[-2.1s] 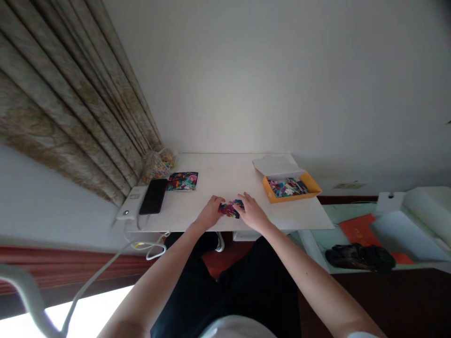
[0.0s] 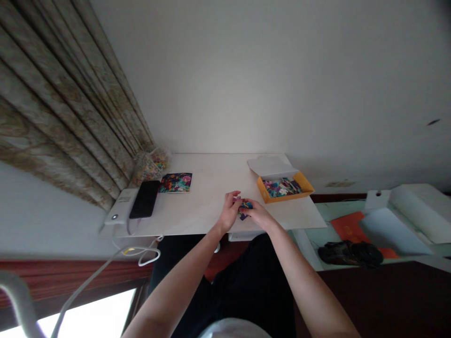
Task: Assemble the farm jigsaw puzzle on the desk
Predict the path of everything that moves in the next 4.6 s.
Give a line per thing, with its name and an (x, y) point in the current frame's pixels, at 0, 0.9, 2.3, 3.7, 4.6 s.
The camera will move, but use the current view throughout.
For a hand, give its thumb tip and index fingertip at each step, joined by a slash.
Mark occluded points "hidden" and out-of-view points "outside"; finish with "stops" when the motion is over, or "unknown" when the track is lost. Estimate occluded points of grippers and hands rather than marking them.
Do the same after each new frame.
dark multicolored puzzle pieces: (245, 208) (282, 188) hidden hidden hidden
yellow puzzle box: (283, 188) (283, 185) (284, 188) (274, 159) (274, 159)
left hand: (238, 200)/(240, 193) (255, 178)/(253, 175) (246, 211)/(253, 202) (213, 204)/(219, 199) (181, 185)/(186, 178)
right hand: (238, 209)/(237, 204) (302, 181)/(305, 177) (277, 205)/(273, 192) (250, 186)/(256, 177) (245, 194)/(245, 191)

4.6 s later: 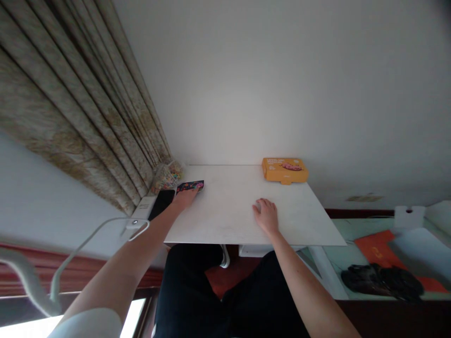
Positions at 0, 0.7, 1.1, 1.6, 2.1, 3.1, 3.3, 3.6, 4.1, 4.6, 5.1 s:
folded puzzle picture sheet: (190, 187) (231, 198) (231, 210) (229, 212) (229, 209) (226, 210) (227, 210) (225, 207) (226, 206) (230, 205) (236, 205)
left hand: (193, 194)/(198, 189) (223, 201)/(221, 197) (226, 210)/(223, 210) (227, 214)/(224, 216) (222, 214)/(218, 210) (213, 208)/(224, 205) (209, 208)/(222, 204) (223, 209)/(220, 206) (230, 208)/(225, 204) (233, 212)/(233, 214) (221, 208)/(220, 212)
right hand: (255, 206)/(255, 202) (227, 215)/(229, 203) (226, 216)/(224, 215) (228, 217)/(225, 218) (246, 209)/(243, 200) (234, 218)/(240, 203) (234, 217)/(239, 203) (235, 216)/(239, 202) (229, 217)/(227, 205) (230, 221)/(230, 208) (251, 211)/(247, 205)

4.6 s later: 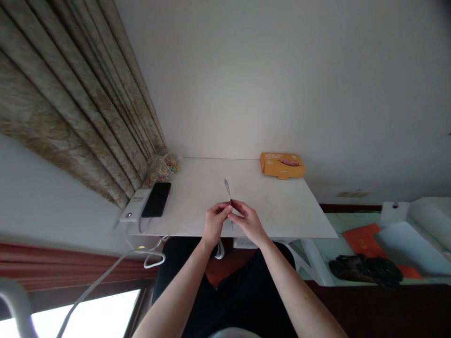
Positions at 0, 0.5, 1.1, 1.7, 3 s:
folded puzzle picture sheet: (229, 199) (235, 199) (242, 198) (238, 210) (190, 191)
left hand: (232, 206)/(231, 208) (219, 202)/(218, 205) (228, 206)/(222, 195) (225, 208)/(231, 203) (190, 198)/(192, 191)
right hand: (229, 215)/(228, 201) (249, 205)/(246, 199) (255, 202)/(251, 196) (249, 202)/(251, 195) (197, 194)/(199, 187)

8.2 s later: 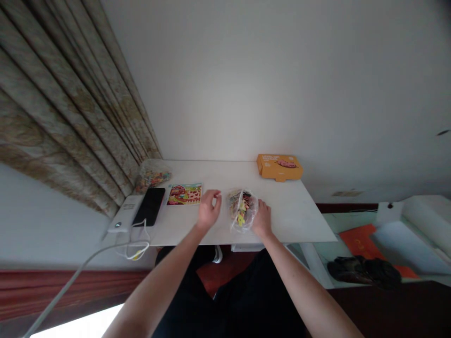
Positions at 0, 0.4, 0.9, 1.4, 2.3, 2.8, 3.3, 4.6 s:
colorful farm puzzle pieces: hidden (241, 206) (239, 205) (236, 206) (238, 206) (239, 205) (239, 200) (233, 201)
left hand: (218, 197)/(221, 195) (226, 215)/(234, 210) (229, 212)/(230, 201) (227, 216)/(228, 206) (223, 218)/(223, 211) (225, 218)/(224, 206) (228, 217)/(225, 202) (227, 215)/(224, 199)

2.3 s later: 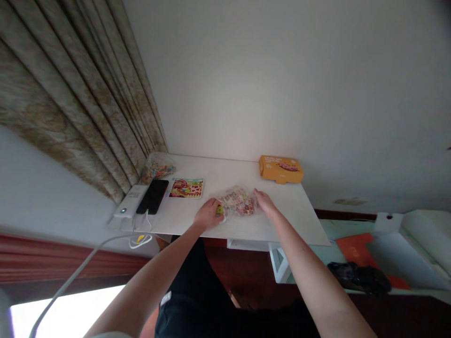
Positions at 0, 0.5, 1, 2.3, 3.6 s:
clear plastic bag: (236, 202) (236, 200) (238, 197) (234, 195) (252, 184)
left hand: (221, 213)/(222, 206) (222, 213)/(223, 202) (226, 212)/(224, 198) (225, 210)/(224, 195) (231, 208)/(235, 199)
right hand: (253, 190)/(252, 197) (254, 187)/(253, 191) (253, 178)/(251, 182) (248, 175)/(246, 176) (260, 161)/(258, 163)

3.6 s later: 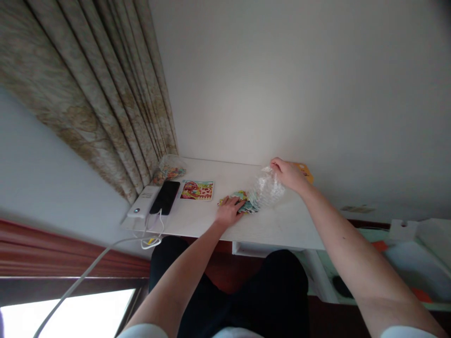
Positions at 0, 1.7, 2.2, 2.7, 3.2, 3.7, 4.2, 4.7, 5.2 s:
clear plastic bag: (268, 187) (190, 150) (180, 147) (172, 145) (174, 154) stops
left hand: (242, 212)/(245, 202) (211, 158)/(211, 152) unknown
right hand: (273, 164)/(270, 167) (244, 214)/(247, 200) (241, 218)/(245, 201) (243, 215)/(245, 200) (245, 212)/(247, 201) (248, 210)/(249, 201) (253, 202)/(252, 201) (256, 211)/(255, 209) (249, 221)/(251, 210)

